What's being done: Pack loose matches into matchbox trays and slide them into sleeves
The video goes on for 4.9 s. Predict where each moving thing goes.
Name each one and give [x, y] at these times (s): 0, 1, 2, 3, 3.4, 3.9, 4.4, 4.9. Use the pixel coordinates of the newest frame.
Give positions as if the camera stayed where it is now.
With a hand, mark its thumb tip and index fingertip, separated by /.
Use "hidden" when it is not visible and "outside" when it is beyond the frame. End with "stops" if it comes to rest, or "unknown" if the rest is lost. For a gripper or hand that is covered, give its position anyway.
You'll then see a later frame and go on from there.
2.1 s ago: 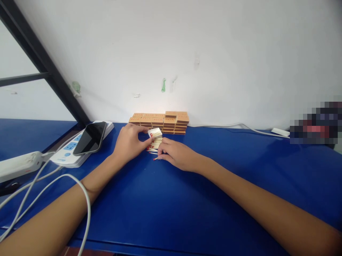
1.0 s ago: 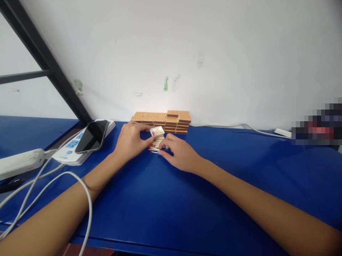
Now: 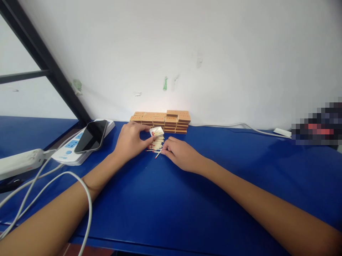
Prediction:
white matchbox tray: [157, 132] [157, 133] [156, 130] [157, 133] [165, 141] [156, 130] stops
red-tipped match: [158, 154] [159, 155] [159, 155] [159, 155] [165, 140] hidden hidden hidden
left hand: [154, 137]/[152, 132] [154, 138]/[152, 134] [154, 136]/[151, 131] [154, 138]/[152, 134] [161, 145]/[160, 139] [154, 135]/[152, 131] stops
right hand: [163, 150]/[165, 154] [171, 149]/[173, 153] [164, 148]/[164, 151] [165, 151]/[166, 154] [170, 138]/[171, 140] [161, 149]/[160, 151] [158, 151]/[157, 154] [157, 152]/[158, 155]

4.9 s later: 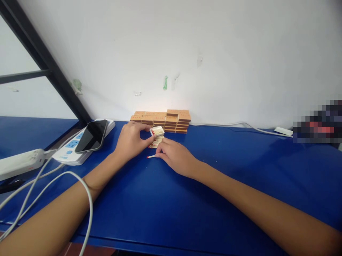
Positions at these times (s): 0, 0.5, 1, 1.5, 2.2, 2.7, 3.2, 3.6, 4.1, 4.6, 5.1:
white matchbox tray: [157, 131] [165, 139] [157, 130] [158, 134] [159, 134] [166, 142] [161, 135] [160, 133] [160, 133] [158, 131] [164, 137]
red-tipped match: [151, 156] [165, 138] hidden hidden hidden hidden hidden hidden hidden hidden hidden
small bunch of matches: hidden hidden [159, 147] [166, 142] [166, 140] [167, 139] hidden hidden hidden hidden hidden
red-tipped match: hidden hidden hidden hidden hidden hidden [158, 150] [158, 150] [158, 150] [157, 150] [166, 135]
left hand: [154, 136]/[152, 132] [160, 143]/[160, 138] [155, 136]/[152, 132] [154, 139]/[152, 135] [154, 139]/[153, 135] [162, 146]/[161, 139] [159, 140]/[157, 136] [157, 138]/[156, 134] [156, 138]/[155, 134] [155, 136]/[153, 132] [159, 142]/[159, 136]
right hand: [158, 152]/[159, 155] [170, 136]/[170, 138] [164, 146]/[164, 149] [172, 140]/[172, 143] [172, 138]/[175, 142] [171, 138]/[175, 141] [175, 134]/[175, 137] [177, 140]/[176, 143] [172, 142]/[173, 145] [162, 149]/[163, 151] [172, 134]/[172, 137]

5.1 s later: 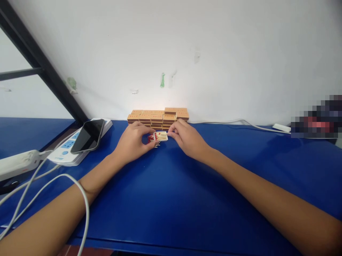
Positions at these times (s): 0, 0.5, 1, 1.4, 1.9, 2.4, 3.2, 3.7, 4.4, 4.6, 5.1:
white matchbox tray: [161, 136] [156, 127] [155, 127] [156, 131] [164, 138] [169, 150] [170, 151] [169, 151] [154, 125] stops
red-tipped match: hidden [152, 147] [151, 149] [160, 138] [164, 136] hidden hidden hidden hidden hidden hidden
pair of red-tipped matches: hidden hidden hidden hidden hidden hidden hidden hidden [154, 146] [152, 149] [152, 154]
left hand: [157, 140]/[156, 135] [154, 133]/[150, 129] [151, 132]/[150, 129] [152, 136]/[150, 131] [160, 143]/[160, 136] [168, 156]/[167, 148] [167, 158]/[166, 151] [167, 158]/[166, 151] [152, 131]/[148, 127] stops
right hand: [170, 133]/[170, 135] [165, 136]/[166, 139] [157, 148]/[158, 150] [165, 138]/[165, 140] [169, 132]/[169, 134] [171, 131]/[171, 134] [164, 153]/[166, 153] [165, 151]/[168, 154] [161, 145]/[162, 148] [161, 145]/[162, 148] [158, 152]/[161, 155]

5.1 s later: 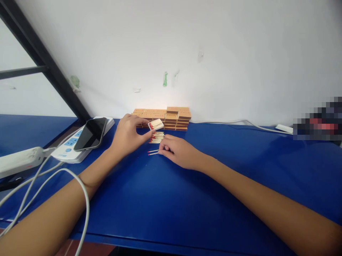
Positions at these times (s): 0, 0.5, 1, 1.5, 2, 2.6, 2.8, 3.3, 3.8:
white matchbox tray: [156, 124] [156, 126] [162, 134] [158, 128] [156, 126] [156, 126] [156, 127] [163, 135] [154, 124]
pair of red-tipped matches: [153, 152] [153, 152] [165, 133] hidden hidden hidden hidden hidden hidden
small bunch of matches: hidden hidden hidden hidden hidden [153, 148] [154, 147] [164, 134] hidden
left hand: [154, 130]/[151, 127] [154, 131]/[151, 129] [158, 138]/[156, 133] [155, 134]/[154, 130] [153, 131]/[151, 128] [153, 131]/[151, 129] [152, 132]/[151, 129] [158, 140]/[157, 135] [152, 130]/[149, 126]
right hand: [160, 150]/[162, 153] [160, 150]/[160, 153] [172, 132]/[172, 134] [170, 130]/[170, 134] [159, 144]/[161, 146] [158, 146]/[159, 147] [160, 145]/[162, 147] [169, 136]/[169, 138] [163, 140]/[162, 143]

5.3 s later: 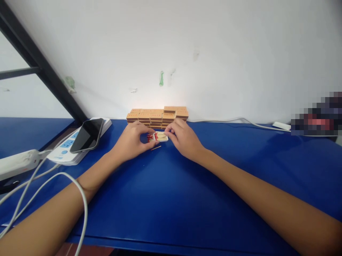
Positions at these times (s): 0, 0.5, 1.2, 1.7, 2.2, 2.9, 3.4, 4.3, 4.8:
white matchbox tray: [161, 137] [152, 126] [153, 127] [152, 128] [162, 136] [151, 125] [152, 127] [155, 132] [161, 135]
red-tipped match: [156, 148] [156, 148] [155, 145] [155, 146] [162, 135] hidden hidden hidden hidden
small bunch of matches: hidden hidden hidden hidden hidden [154, 141] [153, 144] [159, 137] [162, 133]
left hand: [158, 141]/[156, 137] [150, 131]/[147, 128] [150, 132]/[147, 129] [149, 133]/[147, 129] [157, 141]/[156, 136] [150, 131]/[147, 127] [151, 131]/[147, 129] [153, 136]/[150, 132] [158, 140]/[156, 135]
right hand: [166, 132]/[166, 135] [163, 139]/[162, 141] [160, 143]/[159, 145] [160, 143]/[161, 146] [165, 133]/[166, 136] [162, 138]/[159, 140] [159, 143]/[159, 145] [164, 134]/[165, 137] [167, 133]/[167, 136]

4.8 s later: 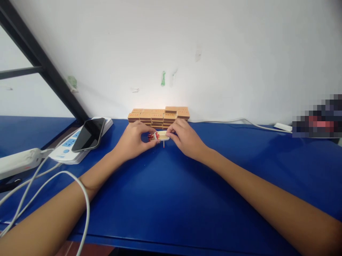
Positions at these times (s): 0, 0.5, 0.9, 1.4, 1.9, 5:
white matchbox tray: [162, 135] [165, 138] [166, 141] [166, 141] [163, 136] [205, 125]
left hand: [159, 140]/[157, 135] [162, 143]/[160, 135] [163, 146]/[162, 137] [164, 147]/[161, 139] [161, 141]/[159, 135] [157, 135]/[157, 133]
right hand: [168, 133]/[169, 136] [168, 133]/[169, 136] [165, 135]/[167, 135] [166, 136]/[167, 135] [166, 137]/[166, 134] [272, 116]/[286, 116]

